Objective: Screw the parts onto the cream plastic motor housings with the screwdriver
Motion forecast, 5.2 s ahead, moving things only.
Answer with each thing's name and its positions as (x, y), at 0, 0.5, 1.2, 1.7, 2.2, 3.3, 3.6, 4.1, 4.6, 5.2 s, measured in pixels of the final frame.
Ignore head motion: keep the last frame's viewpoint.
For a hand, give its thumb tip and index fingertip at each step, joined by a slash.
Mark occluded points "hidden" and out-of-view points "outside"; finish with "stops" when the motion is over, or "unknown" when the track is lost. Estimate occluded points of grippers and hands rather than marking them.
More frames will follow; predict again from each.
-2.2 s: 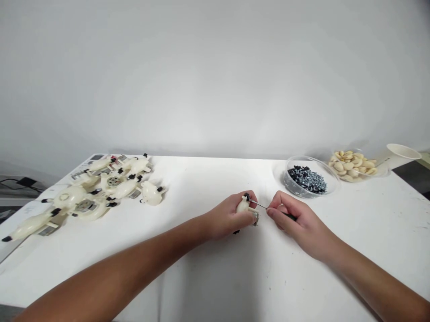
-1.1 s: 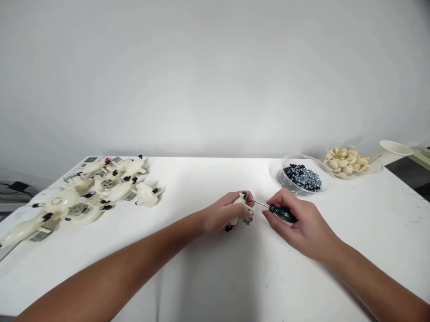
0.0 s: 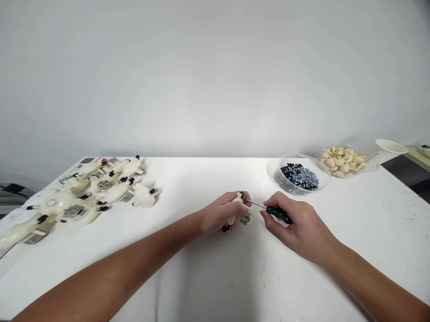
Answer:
left hand: (248, 213)/(247, 211) (247, 214)/(245, 212) (249, 215)/(248, 213) (250, 220)/(248, 214) (250, 219)/(249, 213) (250, 219)/(248, 213) (250, 222)/(250, 217) (238, 212)/(241, 206) (241, 217)/(246, 211) (243, 216)/(247, 211)
right hand: (265, 215)/(270, 218) (267, 215)/(269, 217) (264, 212)/(271, 218) (262, 213)/(270, 217) (263, 214)/(271, 220) (262, 216)/(270, 216) (264, 216)/(265, 214) (265, 210)/(264, 208) (261, 213)/(261, 214) (262, 213)/(262, 217)

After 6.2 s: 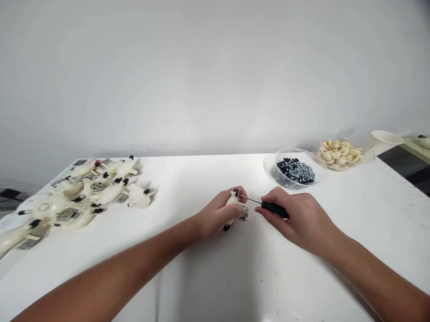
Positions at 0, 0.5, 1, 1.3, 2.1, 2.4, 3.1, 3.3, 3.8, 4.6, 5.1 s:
cream plastic motor housing with black tips: (234, 206) (233, 206) (234, 206) (233, 207) (233, 205) (235, 207) (242, 212) stops
green-handled screwdriver: (268, 206) (266, 207) (268, 206) (267, 205) (266, 204) (273, 208) (274, 205) (276, 205) (271, 205) (278, 219) (273, 211)
left hand: (244, 212)/(244, 208) (241, 213)/(243, 208) (242, 215)/(244, 210) (242, 215)/(243, 211) (247, 214)/(243, 204) (254, 220)/(242, 203) (255, 231)/(252, 209) (254, 229)/(252, 208) (253, 229)/(252, 210) (253, 234)/(250, 216) (258, 231)/(250, 212)
right hand: (261, 211)/(265, 207) (257, 209)/(266, 212) (257, 206)/(267, 211) (256, 204)/(267, 211) (252, 206)/(264, 208) (255, 203)/(272, 212) (252, 212)/(245, 200) (253, 211)/(245, 200) (253, 208)/(247, 202) (258, 216)/(250, 206) (256, 211)/(249, 203)

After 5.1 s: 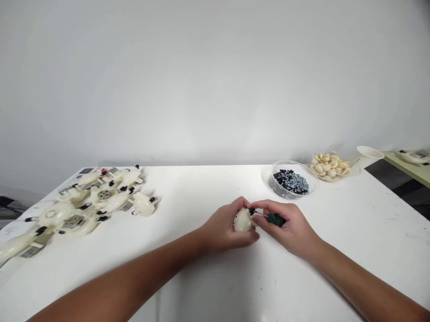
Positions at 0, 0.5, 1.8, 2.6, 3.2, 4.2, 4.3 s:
cream plastic motor housing with black tips: (243, 221) (252, 217) (237, 206) (238, 208) (240, 209) stops
green-handled screwdriver: (271, 218) (279, 202) (274, 210) (273, 216) (272, 221) (270, 225) (270, 225)
left hand: (257, 238)/(250, 220) (265, 248)/(256, 209) (254, 218)/(249, 206) (252, 219)/(248, 217) (253, 222)/(248, 218) (257, 225)/(251, 223) (257, 224)/(251, 222)
right hand: (255, 219)/(249, 211) (260, 200)/(259, 206) (261, 207)/(253, 198) (261, 216)/(249, 208) (267, 222)/(253, 210) (268, 223)/(258, 217) (267, 222)/(258, 216)

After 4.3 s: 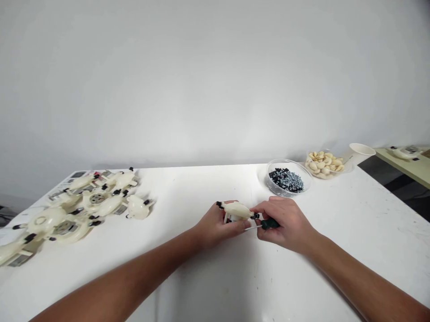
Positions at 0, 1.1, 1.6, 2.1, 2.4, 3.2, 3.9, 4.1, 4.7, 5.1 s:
green-handled screwdriver: (265, 224) (267, 217) (267, 208) (269, 203) (268, 202) (268, 210) (267, 217) stops
left hand: (252, 225)/(247, 222) (249, 223)/(246, 216) (247, 219)/(245, 211) (247, 221)/(245, 212) (247, 221)/(245, 212) (242, 217)/(243, 217) (245, 217)/(241, 219) (249, 218)/(243, 221) stops
right hand: (263, 222)/(253, 216) (256, 219)/(248, 210) (251, 209)/(246, 203) (253, 206)/(250, 207) (254, 205)/(250, 209) (251, 214)/(244, 207) (259, 218)/(246, 206) (262, 219)/(250, 210) (260, 219)/(249, 211) (259, 219)/(246, 209)

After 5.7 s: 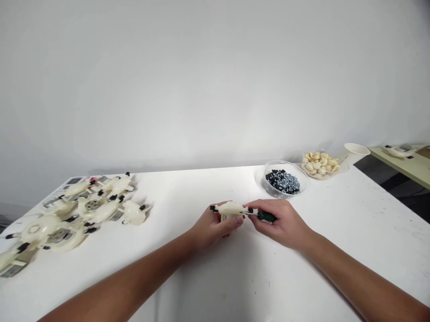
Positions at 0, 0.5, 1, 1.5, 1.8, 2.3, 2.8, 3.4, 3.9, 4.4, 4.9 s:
cream plastic motor housing with black tips: (230, 209) (232, 213) (232, 212) (235, 215) (236, 215) (227, 202) (222, 196) (228, 204) (226, 205) (227, 208) (225, 213)
green-handled screwdriver: (262, 215) (263, 212) (263, 210) (262, 211) (262, 211) (262, 210) (256, 206) (256, 205) stops
left hand: (245, 219)/(242, 221) (247, 224)/(244, 212) (247, 223)/(243, 210) (251, 227)/(245, 211) (250, 228)/(246, 213) (239, 209)/(235, 195) (218, 192)/(230, 192) (230, 203)/(238, 200) (230, 211)/(236, 201) (231, 213)/(237, 203) (227, 202)/(234, 210)
right hand: (254, 218)/(243, 213) (254, 212)/(246, 206) (252, 210)/(248, 211) (251, 212)/(258, 221) (253, 212)/(253, 218) (255, 214)/(266, 213) (258, 211)/(259, 216) (250, 209)/(244, 205) (254, 210)/(252, 205) (254, 209)/(249, 202) (255, 206)/(248, 198)

